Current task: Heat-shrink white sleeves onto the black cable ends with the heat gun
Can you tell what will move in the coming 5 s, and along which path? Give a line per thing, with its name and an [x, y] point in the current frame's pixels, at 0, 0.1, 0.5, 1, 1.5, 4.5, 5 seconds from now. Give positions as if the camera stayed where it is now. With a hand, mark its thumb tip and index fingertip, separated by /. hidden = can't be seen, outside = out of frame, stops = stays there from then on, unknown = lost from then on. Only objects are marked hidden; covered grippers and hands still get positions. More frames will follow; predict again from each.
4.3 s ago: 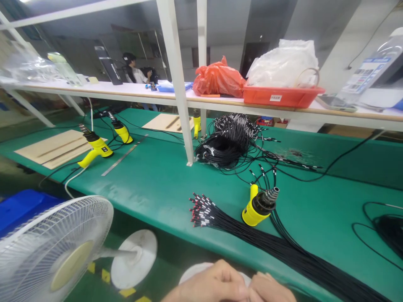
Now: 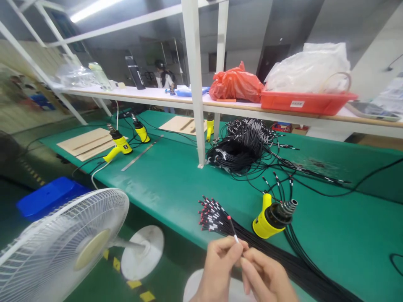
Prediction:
black cable with white sleeve: [237, 239] [236, 238] [239, 237] [236, 233] [241, 236] [281, 249] [308, 227]
left hand: [242, 242]/[247, 252] [242, 239]/[248, 250] [242, 237]/[249, 241] [241, 235]/[239, 239] [242, 233]/[252, 235] [266, 232]/[256, 252] [291, 205]/[275, 231]
right hand: [241, 258]/[250, 285] [240, 256]/[247, 281] [241, 251]/[239, 270] [240, 251]/[230, 248] [242, 248]/[235, 258] unknown

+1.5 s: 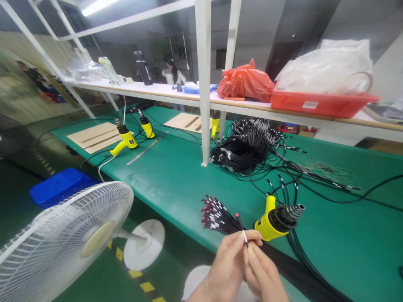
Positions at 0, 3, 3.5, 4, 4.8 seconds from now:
black cable with white sleeve: [245, 237] [278, 252] [301, 233] [294, 206] [290, 202]
left hand: [247, 235]/[256, 237] [272, 235]/[260, 255] [299, 210]/[281, 234] [295, 188]/[282, 207] [289, 187]/[280, 203]

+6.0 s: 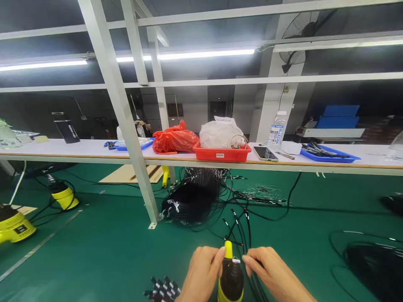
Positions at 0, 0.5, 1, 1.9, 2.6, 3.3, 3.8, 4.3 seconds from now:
black cable with white sleeve: [237, 261] [237, 262] [237, 259] [237, 260] [255, 228] stops
black cable with white sleeve: hidden hidden hidden hidden hidden hidden outside [241, 288]
left hand: [224, 246]/[218, 277] [224, 256]/[220, 273] [226, 253]/[221, 277] [224, 254]/[220, 275] [186, 300]/[195, 279] unknown
right hand: [245, 253]/[251, 278] [246, 256]/[254, 283] [242, 251]/[255, 271] [244, 253]/[252, 273] [274, 257]/[274, 251] [280, 284]/[275, 279] unknown

